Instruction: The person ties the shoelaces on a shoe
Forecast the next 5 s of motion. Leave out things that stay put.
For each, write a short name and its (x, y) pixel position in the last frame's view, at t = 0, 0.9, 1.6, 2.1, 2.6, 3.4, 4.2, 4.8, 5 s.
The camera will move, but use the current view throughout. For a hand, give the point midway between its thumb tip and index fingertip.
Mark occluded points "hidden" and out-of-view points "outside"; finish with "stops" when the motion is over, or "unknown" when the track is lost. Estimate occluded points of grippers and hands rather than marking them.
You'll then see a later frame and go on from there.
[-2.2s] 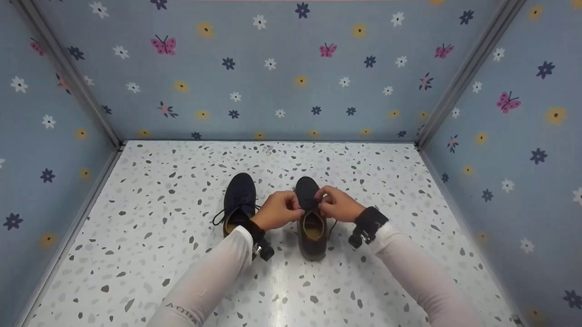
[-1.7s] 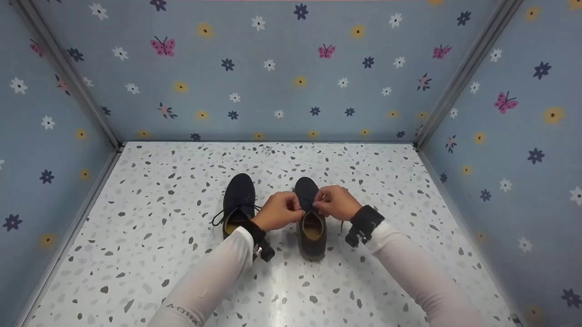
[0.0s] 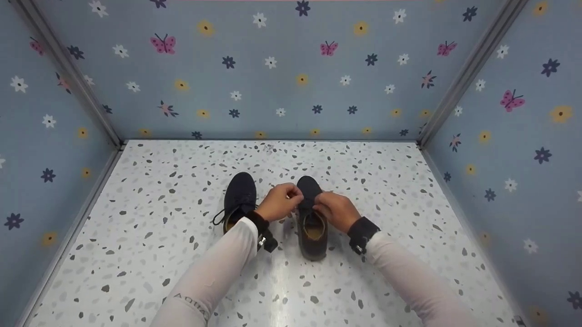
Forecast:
right hand: (308, 202) (308, 201) (307, 200) (310, 200) (314, 203) (316, 210) (317, 194) (323, 188) (326, 189)

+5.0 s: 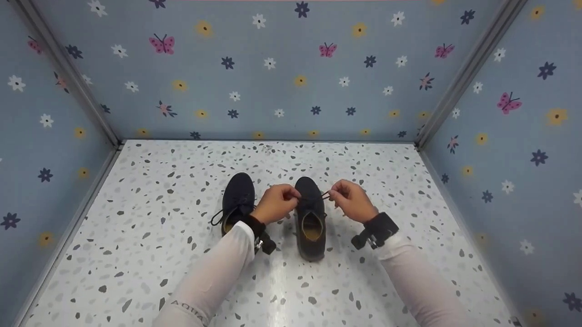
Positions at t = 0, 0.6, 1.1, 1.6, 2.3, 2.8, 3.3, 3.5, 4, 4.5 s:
right hand: (324, 190) (330, 190) (327, 183) (329, 182) (326, 191) (332, 187) (339, 183) (341, 182) (339, 182) (337, 185)

